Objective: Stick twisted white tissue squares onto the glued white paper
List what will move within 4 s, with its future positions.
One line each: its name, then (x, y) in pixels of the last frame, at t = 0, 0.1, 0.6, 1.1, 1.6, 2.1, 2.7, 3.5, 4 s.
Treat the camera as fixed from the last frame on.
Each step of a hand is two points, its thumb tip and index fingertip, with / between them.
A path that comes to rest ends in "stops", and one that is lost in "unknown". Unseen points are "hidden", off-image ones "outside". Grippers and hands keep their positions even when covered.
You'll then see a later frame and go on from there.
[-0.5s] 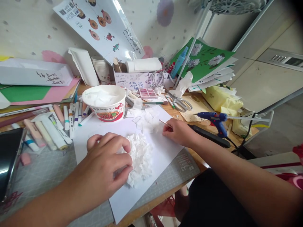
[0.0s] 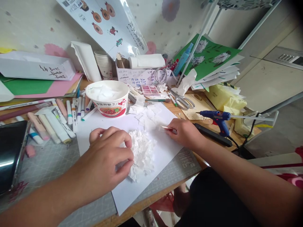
wooden craft stick: (168, 128) (167, 128) (149, 157) (166, 151) (161, 147) (189, 115) (166, 118) (169, 118) (162, 140)
white tissue square: (160, 128) (159, 128) (137, 146) (137, 151) (139, 150) hidden hidden hidden hidden
white tissue square: hidden hidden hidden hidden hidden hidden (158, 123) (159, 122) (144, 143)
left hand: (128, 157)/(127, 166) (128, 156)/(127, 166) (130, 159)/(130, 165) (131, 160)/(129, 165) (130, 157)/(133, 158) (133, 160)/(140, 158) (129, 156)/(131, 162) stops
right hand: (168, 131)/(167, 133) (168, 129)/(168, 134) (150, 158)/(140, 159) (148, 157)/(144, 162) (149, 149)/(147, 158) (178, 113)/(176, 123) (167, 128)/(164, 124) (167, 124)/(166, 126) (158, 140)/(152, 141)

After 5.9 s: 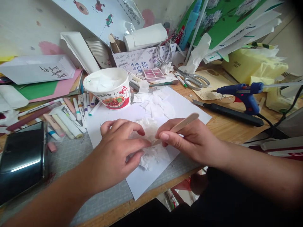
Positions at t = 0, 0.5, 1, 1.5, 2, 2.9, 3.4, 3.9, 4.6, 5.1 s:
wooden craft stick: (176, 129) (176, 104) (170, 107) (176, 101) (173, 104) (173, 108) (176, 102) (174, 105) (177, 104) (179, 101)
left hand: (139, 147)/(151, 146) (136, 147)/(148, 150) stops
right hand: (160, 133)/(162, 146) (177, 105)/(175, 108) (171, 111)/(171, 114) (173, 109)/(172, 112) (173, 115)/(171, 115) (175, 113)/(172, 114) (174, 109)/(174, 113) (174, 111)/(172, 113) (172, 113)/(174, 114) (174, 107)/(175, 109)

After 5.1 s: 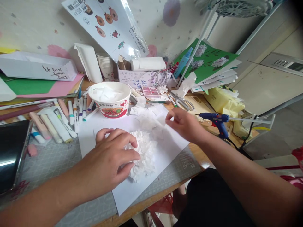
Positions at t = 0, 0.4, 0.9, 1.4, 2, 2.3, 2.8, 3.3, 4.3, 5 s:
wooden craft stick: (171, 119) (153, 158) (164, 136) (150, 152) (176, 127) (189, 115) (186, 115) (170, 132) (169, 131) (171, 134)
white tissue square: (161, 120) (140, 145) (139, 147) (137, 153) hidden hidden hidden hidden hidden hidden
left hand: (129, 158)/(138, 162) (130, 159)/(136, 164) (130, 159)/(136, 165) (129, 156)/(135, 159) (134, 160)/(143, 151) (121, 134)/(130, 126) (133, 158)/(140, 154) (132, 163)/(141, 159) (136, 166)/(143, 159) (141, 168)/(146, 159)
right hand: (166, 123)/(167, 125) (156, 155)/(148, 157) (150, 143)/(147, 150) (138, 154)/(142, 156) (163, 130)/(160, 140) (176, 115)/(171, 122) (175, 119)/(173, 131) (156, 139)/(156, 147) (154, 140)/(154, 147) (157, 144)/(154, 148)

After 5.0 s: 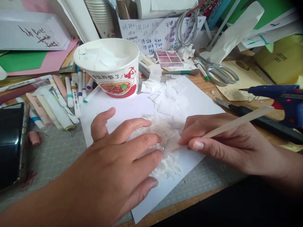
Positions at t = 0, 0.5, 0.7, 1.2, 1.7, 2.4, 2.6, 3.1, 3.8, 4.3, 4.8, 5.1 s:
wooden craft stick: (222, 129) (226, 140) (254, 117) (196, 120) (198, 121) (194, 169) hidden (209, 145) (235, 143) (233, 158) (255, 85) (197, 108)
white tissue square: hidden hidden hidden (180, 116) (179, 118) (161, 140) (160, 145) (158, 147) (167, 149) (173, 150) hidden hidden
left hand: (160, 174)/(166, 160) (152, 168)/(164, 161) (153, 167)/(164, 161) (159, 171)/(166, 161) (151, 166)/(163, 160) (153, 169)/(160, 164) (154, 172)/(158, 165) (156, 174)/(156, 167) (150, 168)/(160, 163) (153, 171)/(162, 153) (154, 170)/(164, 160) (159, 172)/(166, 159)
right hand: (190, 145)/(182, 151) (198, 153)/(183, 152) (226, 127)/(208, 132) (192, 128)/(185, 125) (189, 125)/(184, 121) (178, 152)/(171, 155) (218, 135)/(183, 136) (171, 151)/(172, 153) (192, 144)/(187, 155) (186, 164)/(183, 169) (222, 86)/(210, 101) (192, 115)/(185, 109)

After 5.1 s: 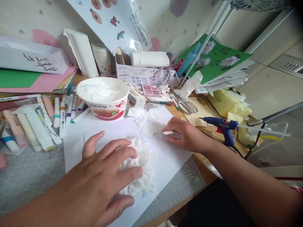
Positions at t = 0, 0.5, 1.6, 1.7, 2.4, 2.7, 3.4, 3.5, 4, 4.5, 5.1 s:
wooden craft stick: (170, 132) (155, 132) (178, 149) (173, 151) (172, 142) (176, 143) (184, 138) (204, 131) (186, 153) (271, 135) outside
white tissue square: (154, 127) (147, 125) (139, 157) (139, 158) (144, 155) (146, 158) hidden hidden hidden hidden hidden
left hand: (137, 189)/(143, 176) (133, 188)/(143, 177) (137, 197)/(140, 179) (135, 195)/(141, 179) (125, 164)/(132, 161) (120, 152)/(127, 151) (121, 152)/(126, 148) (123, 154)/(129, 148) (139, 186)/(145, 159) (138, 172)/(141, 140) (152, 187)/(151, 152)
right hand: (167, 138)/(162, 133) (155, 135)/(148, 134) (158, 157)/(151, 162) (151, 159)/(149, 164) (158, 143)/(154, 156) (164, 142)/(160, 154) (173, 133)/(166, 148) (198, 122)/(183, 136) (172, 159)/(165, 165) (252, 128)/(229, 135) outside/(278, 167)

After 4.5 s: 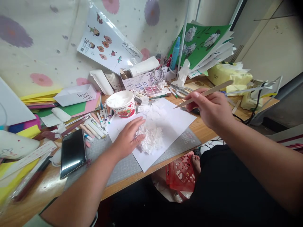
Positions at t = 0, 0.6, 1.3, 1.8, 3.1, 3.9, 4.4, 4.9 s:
wooden craft stick: (204, 94) (244, 108) (259, 118) hidden (162, 103) (154, 124) (150, 112) (145, 126)
white paper sheet with tissue flower: (153, 131) (153, 131) (159, 129) (156, 131) (158, 129) (152, 143) (153, 140) (145, 158)
left hand: (147, 137)/(147, 122) (159, 146)/(155, 129) (175, 157)/(175, 140) (146, 132)/(149, 124) (126, 167)/(130, 167) (115, 158)/(105, 150) (117, 172)/(115, 154) (87, 168)/(97, 150)
right hand: (192, 94)/(187, 102) (232, 106)/(218, 111) (239, 118)/(226, 126) unknown

